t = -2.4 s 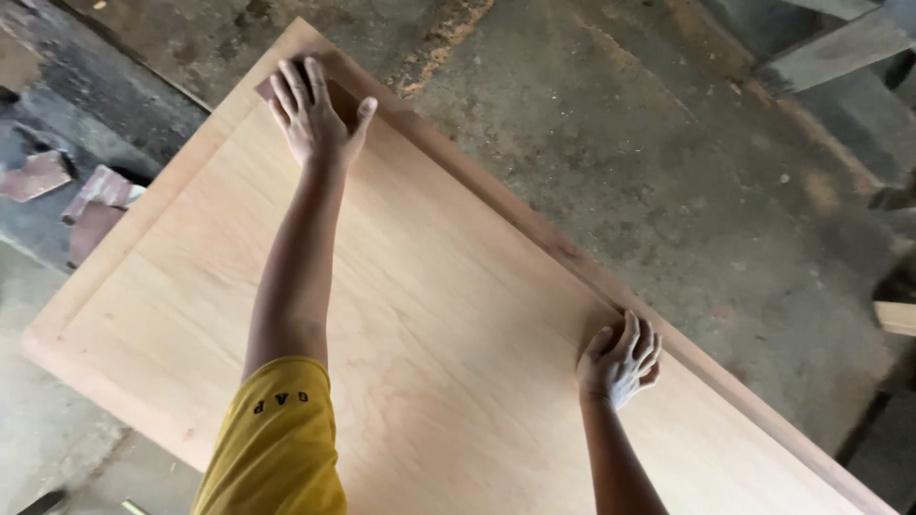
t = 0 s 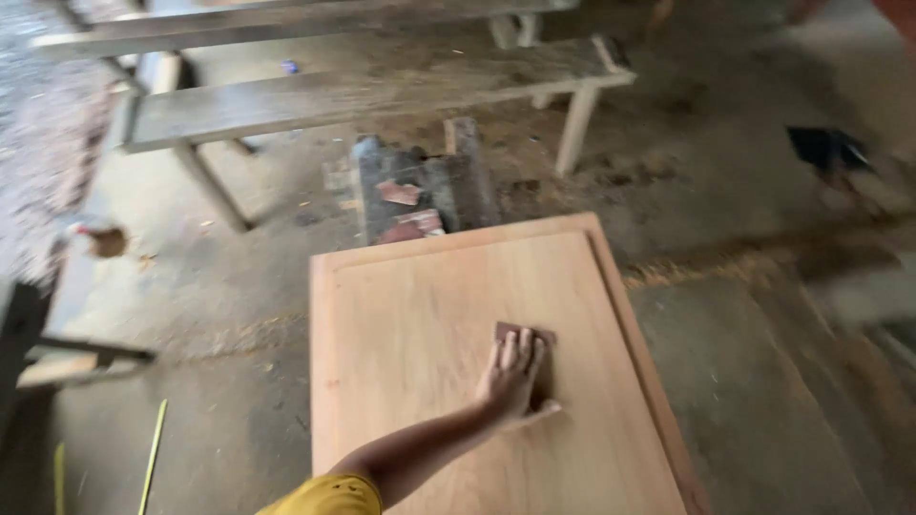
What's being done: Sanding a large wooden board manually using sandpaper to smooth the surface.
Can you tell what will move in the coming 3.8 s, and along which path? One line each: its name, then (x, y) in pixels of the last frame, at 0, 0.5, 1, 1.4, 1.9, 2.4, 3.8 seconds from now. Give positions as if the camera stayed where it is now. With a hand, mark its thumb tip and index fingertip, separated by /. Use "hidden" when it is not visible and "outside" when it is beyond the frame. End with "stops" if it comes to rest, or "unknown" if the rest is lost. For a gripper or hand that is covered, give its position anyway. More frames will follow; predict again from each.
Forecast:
small reddish-brown sandpaper piece: (524, 366) (549, 408) (584, 427) (575, 338) (602, 365) (592, 386) (598, 462)
left hand: (559, 406)/(538, 341) (580, 451)/(572, 378) (612, 477)/(619, 410) (607, 368)/(603, 324) (632, 398)/(638, 352) (596, 412)/(617, 403) outside/(639, 467)

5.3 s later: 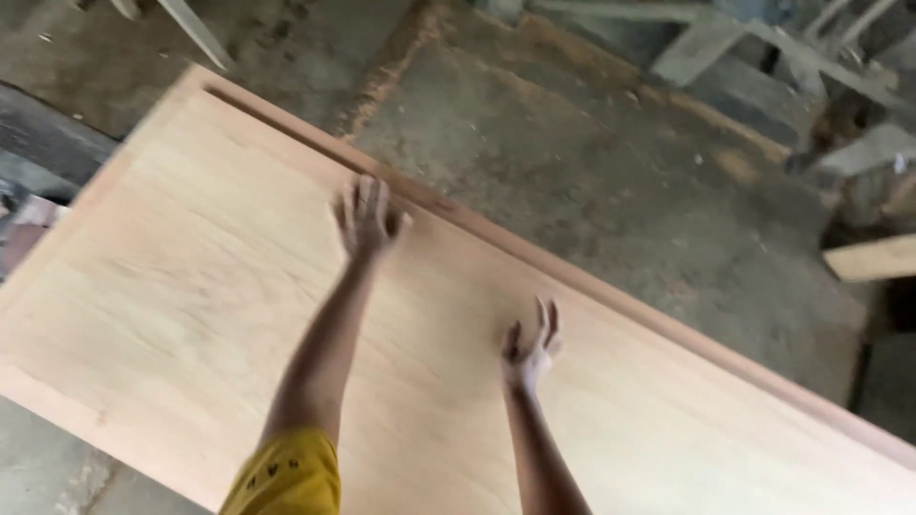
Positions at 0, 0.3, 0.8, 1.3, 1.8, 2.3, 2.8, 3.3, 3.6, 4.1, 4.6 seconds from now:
small reddish-brown sandpaper piece: (372, 212) (503, 284) (463, 249) (545, 348) (429, 266) (509, 255) (577, 298) (572, 332) (512, 377) (495, 369) (461, 344)
left hand: (401, 218)/(381, 183) (534, 305)/(531, 263) (499, 254)/(477, 218) (448, 324)/(416, 295) (322, 330)/(278, 329) (319, 334)/(273, 328) (321, 331)/(274, 326) (322, 330)/(269, 330) (322, 334)/(271, 333) (320, 336)/(270, 335) (316, 345)/(274, 335)
right hand: (518, 324)/(539, 303) (672, 375)/(704, 370) (672, 365)/(696, 364) (665, 364)/(700, 363) (391, 278)/(404, 237) (478, 248)/(500, 217) (548, 284)/(581, 262) (555, 314)/(579, 306) (478, 379)/(505, 338) (467, 370)/(478, 349) (427, 354)/(443, 314)

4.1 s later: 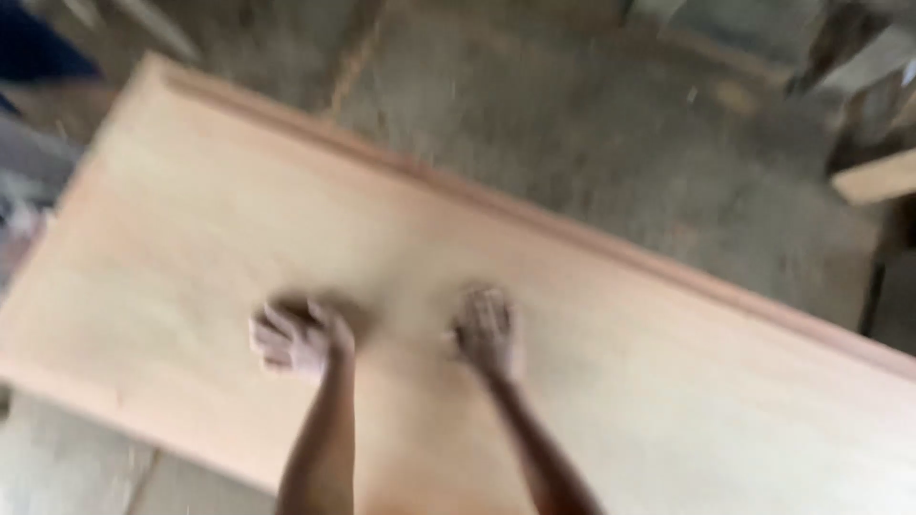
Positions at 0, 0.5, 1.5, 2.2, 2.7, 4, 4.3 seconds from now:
small reddish-brown sandpaper piece: (484, 320) (450, 300) (408, 339) (337, 310) (368, 354) (300, 377) (376, 435)
left hand: (311, 305)/(264, 309) (311, 315)/(269, 310) (193, 392)/(156, 440) (195, 390)/(153, 437) (194, 392)/(159, 437) (190, 390)/(150, 436) (195, 392)/(151, 440)
right hand: (457, 324)/(465, 303) (418, 313)/(428, 273) (378, 354)/(385, 313) (306, 325)/(317, 283) (336, 370)/(338, 334) (268, 394)/(269, 354) (347, 444)/(351, 403)

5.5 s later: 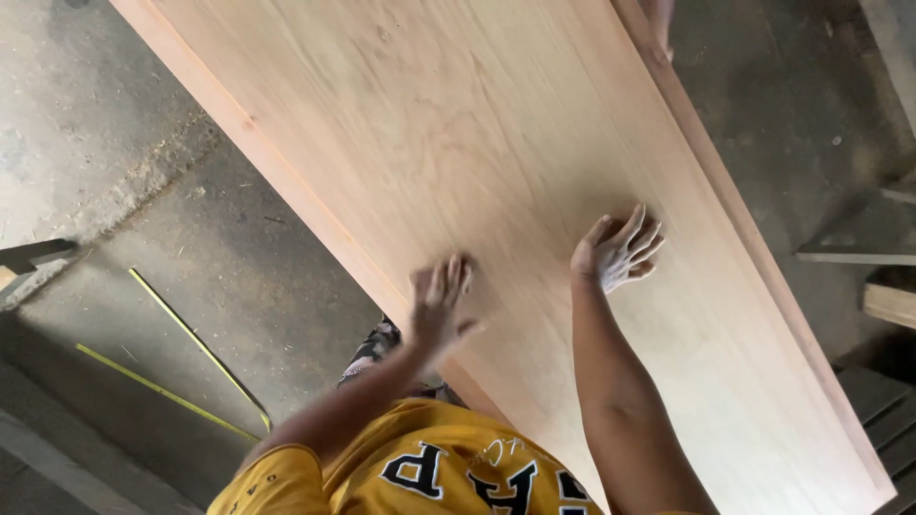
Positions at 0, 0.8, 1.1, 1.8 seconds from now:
small reddish-brown sandpaper piece: (445, 286) (452, 163) (448, 251) (350, 190)
left hand: (476, 323)/(469, 263) (502, 188)/(455, 133) (468, 252)/(451, 212) (403, 204)/(345, 159)

